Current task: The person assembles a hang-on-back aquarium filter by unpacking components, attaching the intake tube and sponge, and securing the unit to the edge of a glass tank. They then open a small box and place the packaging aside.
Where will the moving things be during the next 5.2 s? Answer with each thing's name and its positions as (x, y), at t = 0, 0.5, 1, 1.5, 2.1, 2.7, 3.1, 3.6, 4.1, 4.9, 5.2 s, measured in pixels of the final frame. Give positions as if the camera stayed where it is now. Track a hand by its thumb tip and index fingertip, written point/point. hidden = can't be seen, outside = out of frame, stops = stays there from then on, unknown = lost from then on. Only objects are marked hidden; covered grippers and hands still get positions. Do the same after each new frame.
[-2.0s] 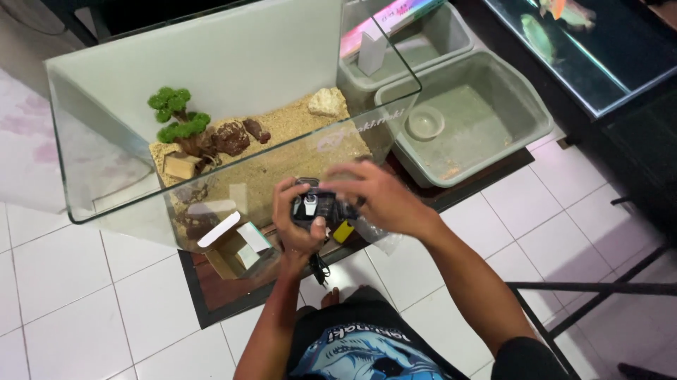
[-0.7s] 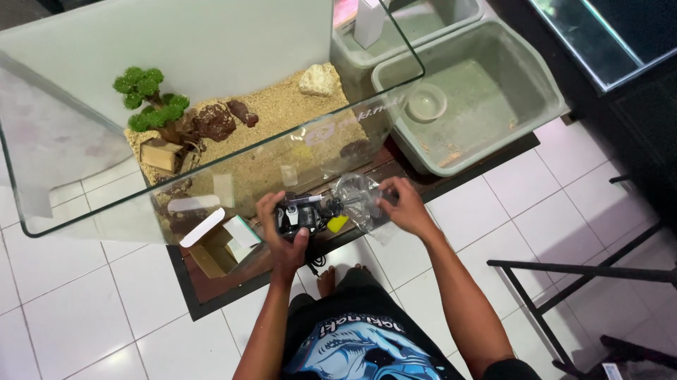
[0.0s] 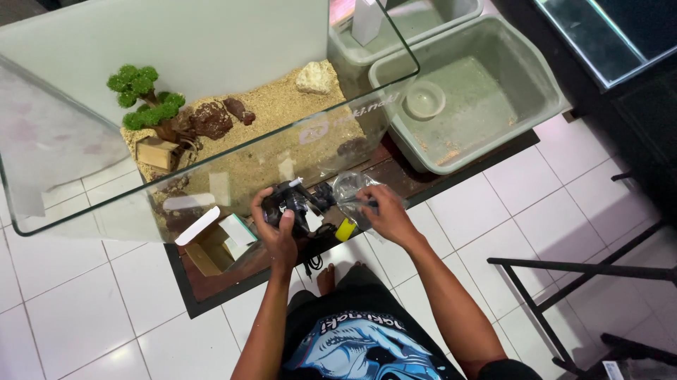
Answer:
dark translucent filter housing with power cord: (286, 209) (282, 217) (281, 219) (286, 221) (280, 229) (279, 239) (283, 240) (298, 247) (312, 246) (309, 233) (314, 234)
U-shaped intake tube with skimmer: (309, 192) (295, 193) (300, 194) (308, 198) (305, 199) (306, 209) (315, 211) (319, 206) (317, 177) (270, 193) (276, 193)
yellow filter sponge: (345, 229) (345, 229) (326, 217) stops
short dark extension tube: (363, 203) (388, 211) hidden hidden (344, 221) hidden hidden hidden hidden (335, 206) (330, 210)
left hand: (281, 211)/(262, 191) (300, 219)/(270, 209) (292, 222)/(267, 208) (287, 224)/(267, 213) (262, 220)/(259, 190) (250, 234)/(256, 197) (261, 239)/(263, 194) (300, 254)/(214, 188) (311, 229)/(303, 178) (282, 203)/(313, 208) (283, 194)/(314, 200)
right hand: (362, 212)/(359, 198) (379, 217)/(387, 204) (329, 226)/(330, 221) (342, 223)/(335, 212) (333, 228)/(332, 210) (342, 239)/(334, 229) (341, 233)/(336, 230) (339, 227)/(333, 227) (351, 205)/(341, 205) (327, 211)/(335, 196) (335, 224)/(340, 205)

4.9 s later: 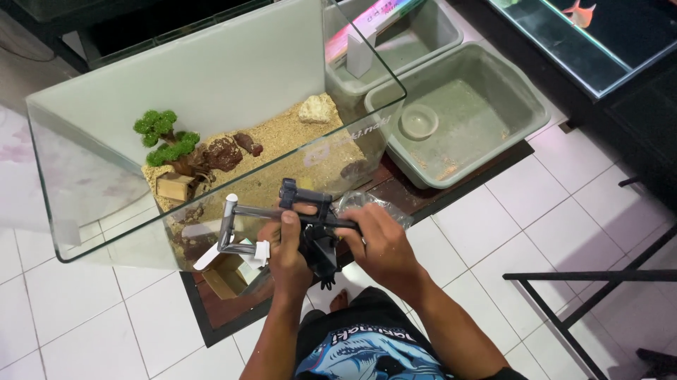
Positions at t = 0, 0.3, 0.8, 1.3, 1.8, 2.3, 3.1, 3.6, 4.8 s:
dark translucent filter housing with power cord: (317, 249) (323, 250) (329, 247) (318, 244) (339, 245) (354, 238) (334, 250) (335, 247) (346, 280)
U-shaped intake tube with skimmer: (280, 214) (286, 214) (293, 210) (293, 210) (324, 210) (336, 213) (311, 225) (311, 222) (312, 258)
short dark extension tube: (341, 223) (336, 227) (338, 222) (346, 221) (365, 235) (360, 234) (352, 234) (353, 229) (358, 257)
dark intake strainer tube: hidden hidden hidden hidden hidden hidden hidden (366, 190) (384, 253)
left hand: (292, 223)/(320, 226) (292, 214)/(320, 219) (302, 208)/(325, 215) (302, 207)/(322, 211) (332, 208)/(348, 218) (347, 218)/(357, 226) (323, 224)/(337, 228) (321, 216)/(335, 221) (314, 252)/(336, 256)
right hand: (333, 228)/(340, 214) (341, 239)/(345, 222) (347, 230)/(352, 229) (398, 223)/(393, 220) (381, 215)/(370, 212) (365, 218)/(369, 215) (357, 218)/(355, 212) (373, 193)/(366, 186) (388, 251)/(374, 253)

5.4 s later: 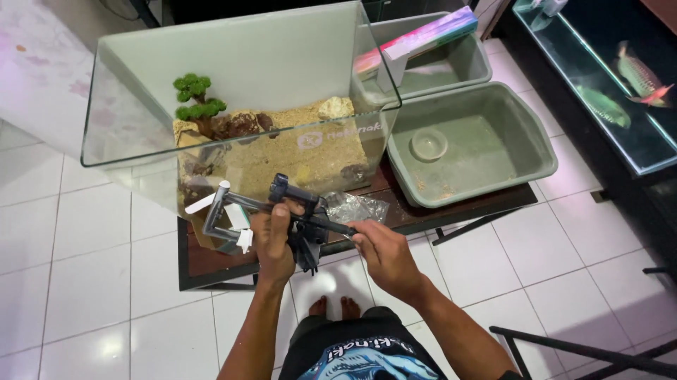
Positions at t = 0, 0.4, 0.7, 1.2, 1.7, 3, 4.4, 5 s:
dark translucent filter housing with power cord: (305, 241) (307, 236) (309, 224) (310, 215) (320, 211) (328, 194) (309, 188) (291, 198)
U-shaped intake tube with skimmer: (272, 207) (272, 189) (273, 178) (280, 172) (285, 158) (306, 138) (336, 154) (332, 189)
short dark extension tube: (319, 223) (322, 212) (322, 206) (330, 195) (327, 190) (337, 176) hidden hidden
dark intake strainer tube: (346, 230) (347, 224) (345, 219) (355, 208) (350, 206) (353, 198) hidden hidden
left hand: (282, 205)/(307, 214) (278, 190)/(314, 206) (287, 184)/(314, 198) (290, 170)/(318, 182) (289, 162)/(311, 176) (329, 139)/(343, 157) (289, 247)/(257, 137) (281, 267)/(283, 181)
right hand: (354, 234)/(344, 226) (352, 233)/(350, 216) (352, 225)/(349, 224) (356, 213)/(349, 201) (354, 216)/(357, 219) (361, 194)/(355, 216) (351, 170)/(352, 155) (334, 191)/(336, 188)

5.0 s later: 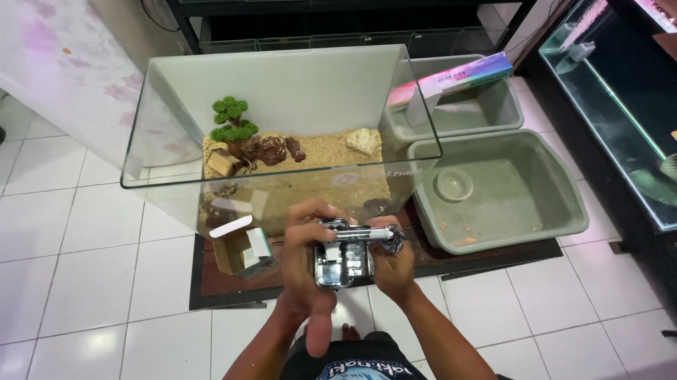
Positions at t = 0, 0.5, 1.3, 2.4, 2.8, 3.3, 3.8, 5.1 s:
dark translucent filter housing with power cord: (341, 260) (311, 239) (300, 220) (309, 215) (312, 213) (304, 196) (291, 229) (296, 264)
U-shaped intake tube with skimmer: (365, 233) (345, 219) (321, 197) (332, 205) (329, 205) (321, 183) hidden (323, 246)
yellow filter sponge: hidden hidden hidden hidden hidden (308, 237) hidden (360, 223)
left hand: (329, 341)/(331, 237) (272, 300)/(314, 219) (253, 270)/(300, 190) (269, 252)/(301, 177) (287, 262)/(280, 184) (269, 234)/(276, 170) (304, 265)/(300, 192) (317, 307)/(294, 238)
right hand: (367, 237)/(368, 233) (350, 246)/(367, 197) (336, 216)/(334, 197) (325, 231)/(320, 216) (365, 230)/(324, 232) (317, 248)/(300, 199) (295, 248)/(295, 216) (354, 235)/(358, 209)

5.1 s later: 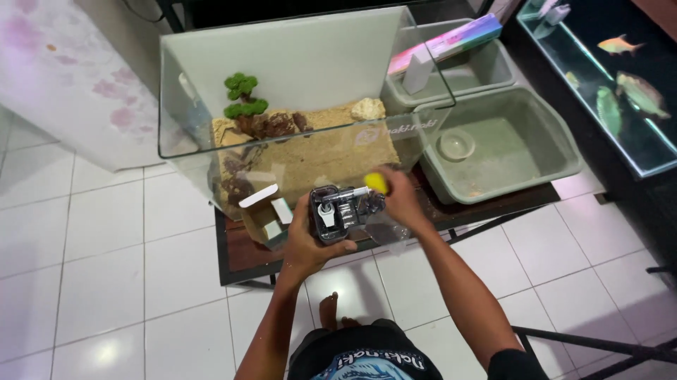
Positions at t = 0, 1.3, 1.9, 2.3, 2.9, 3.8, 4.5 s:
dark translucent filter housing with power cord: (331, 214) (347, 193) (318, 186) (315, 190) (318, 198) (383, 207) (401, 207)
U-shaped intake tube with skimmer: (354, 195) (361, 171) (336, 165) (334, 170) (336, 173) (408, 174) (428, 190)
yellow filter sponge: (376, 183) (345, 196) (318, 188) (315, 193) (320, 201) (391, 213) hidden
white filter lid: hidden hidden hidden hidden (375, 181) (403, 183) (413, 193)
clear plastic bag: (387, 229) hidden (372, 214) (389, 221) stops
left hand: (357, 249)/(325, 193) (370, 224)/(343, 164) (338, 215)/(305, 162) (337, 218)/(301, 166) (352, 220)/(304, 172) (413, 221)/(370, 179) (420, 231)/(382, 180)
right hand: (371, 194)/(373, 170) (344, 239)/(338, 197) (370, 186)/(376, 195) (319, 214)/(326, 219) (376, 188)/(380, 171) (416, 209)/(402, 196) (419, 221)/(409, 179)

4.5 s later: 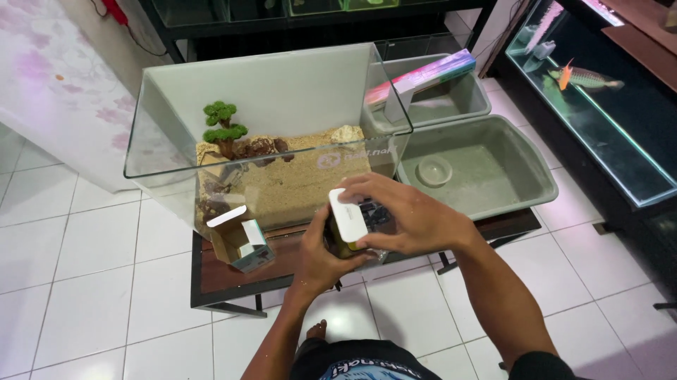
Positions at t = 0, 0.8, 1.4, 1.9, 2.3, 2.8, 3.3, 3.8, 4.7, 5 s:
dark translucent filter housing with power cord: (346, 230) (336, 241) (327, 243) (323, 236) (322, 199) (219, 136) (77, 74) (127, 81) stops
U-shaped intake tube with skimmer: (373, 213) (364, 224) (351, 218) (343, 215) (346, 181) (234, 138) (61, 49) (111, 55) (139, 78) (145, 69)
white filter lid: (348, 215) (339, 231) (327, 233) (321, 222) (311, 178) (195, 109) (13, 29) (90, 50) (122, 76) (123, 76)
short dark extension tube: hidden hidden hidden hidden (333, 244) (234, 185) (81, 113) hidden hidden hidden
dark intake strainer tube: hidden hidden hidden hidden (332, 262) (235, 209) (87, 138) hidden hidden hidden
left hand: (372, 255)/(336, 203) (364, 259)/(328, 206) (358, 268)/(317, 211) (355, 278)/(284, 194) (341, 266)/(330, 259) (233, 254)/(222, 244) (114, 196)/(105, 187) (146, 157)/(144, 150) (143, 128)/(125, 108) (143, 97)/(116, 56)
right hand: (354, 244)/(345, 201) (346, 261)/(331, 218) (342, 298)/(342, 230) (326, 261)/(314, 196) (319, 225)/(305, 136) (199, 147)/(185, 87) (28, 73)/outside (91, 79)/(81, 30) (123, 99)/(120, 62) (144, 82)/(126, 52)

